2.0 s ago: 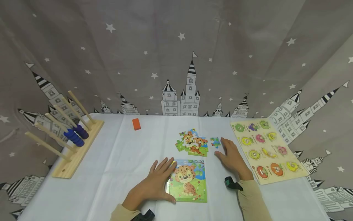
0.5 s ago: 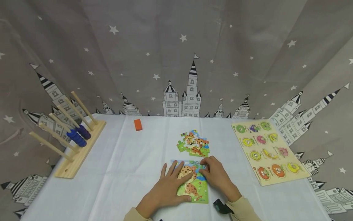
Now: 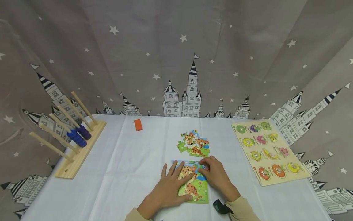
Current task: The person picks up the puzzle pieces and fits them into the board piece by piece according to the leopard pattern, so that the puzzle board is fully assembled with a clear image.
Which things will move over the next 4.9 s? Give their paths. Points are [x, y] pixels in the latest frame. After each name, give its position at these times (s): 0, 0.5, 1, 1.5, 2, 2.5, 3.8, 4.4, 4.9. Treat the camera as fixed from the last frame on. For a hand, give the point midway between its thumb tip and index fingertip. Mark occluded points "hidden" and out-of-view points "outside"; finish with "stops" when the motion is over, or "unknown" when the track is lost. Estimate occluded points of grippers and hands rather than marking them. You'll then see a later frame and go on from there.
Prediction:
blue and green edge puzzle piece: [205, 150] [205, 150] [205, 149] [205, 153] [201, 174] [201, 178] stops
green corner puzzle piece with leopard tail: hidden hidden hidden hidden [203, 152] [203, 152] [203, 152] [205, 153] [202, 173]
right hand: [192, 167] [200, 153] [199, 147] [202, 151] [198, 167] [195, 175] [200, 153] [202, 151] [199, 170]

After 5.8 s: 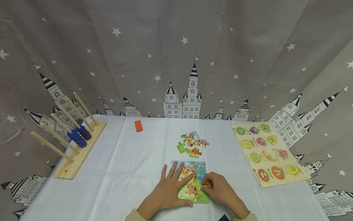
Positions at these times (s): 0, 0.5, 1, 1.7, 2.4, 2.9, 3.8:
leopard forehead puzzle piece: [202, 143] [202, 143] [202, 143] [202, 142] [196, 158] [189, 167] [189, 168]
right hand: [195, 188] [194, 190] [199, 169] [199, 142] [193, 155] [185, 165] [187, 166]

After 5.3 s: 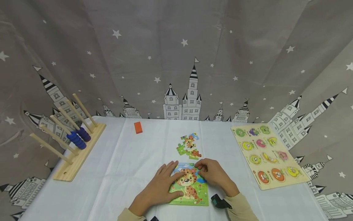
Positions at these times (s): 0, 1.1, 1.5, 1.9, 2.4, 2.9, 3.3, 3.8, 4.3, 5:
leopard face puzzle piece: [190, 144] [190, 144] [190, 144] [192, 143] [191, 158] [188, 177] [188, 181] stops
right hand: [190, 170] [190, 151] [185, 148] [188, 146] [186, 162] [182, 177] [182, 179] [183, 180] [183, 180] [187, 168]

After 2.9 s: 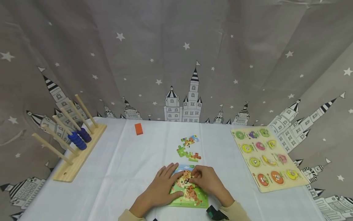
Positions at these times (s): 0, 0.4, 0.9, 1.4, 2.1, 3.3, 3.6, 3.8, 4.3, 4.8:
sun and leopard ear corner puzzle piece: [194, 139] [194, 139] [194, 139] [194, 139] [194, 139] [194, 139] [195, 137] [197, 137] [188, 151] [179, 167]
right hand: [183, 178] [182, 180] [183, 181] [184, 182] [187, 169] [189, 139] [191, 136] [193, 135] [182, 147] [172, 164]

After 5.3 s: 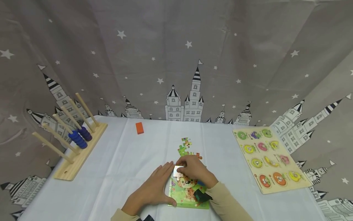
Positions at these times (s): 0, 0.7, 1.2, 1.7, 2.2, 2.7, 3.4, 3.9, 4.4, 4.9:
leopard cheek edge puzzle piece: [186, 142] [186, 142] [186, 142] [186, 142] [188, 142] [190, 154] [180, 178] [175, 183] stops
right hand: [170, 168] [171, 169] [171, 169] [183, 143] [182, 141] [184, 146] [175, 173] [169, 181] stops

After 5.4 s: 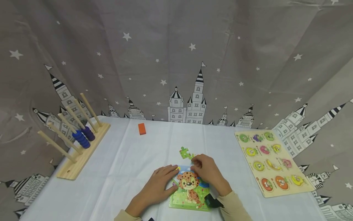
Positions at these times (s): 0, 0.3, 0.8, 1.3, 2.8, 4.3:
leopard body and grass puzzle piece: [192, 157] [197, 159] [197, 158] [194, 173] [190, 196] [190, 200]
left hand: [172, 177] [173, 177] [175, 180] [175, 180] [178, 184] [179, 185]
right hand: [184, 165] [191, 158] [192, 158] [188, 170] [182, 196] [185, 197]

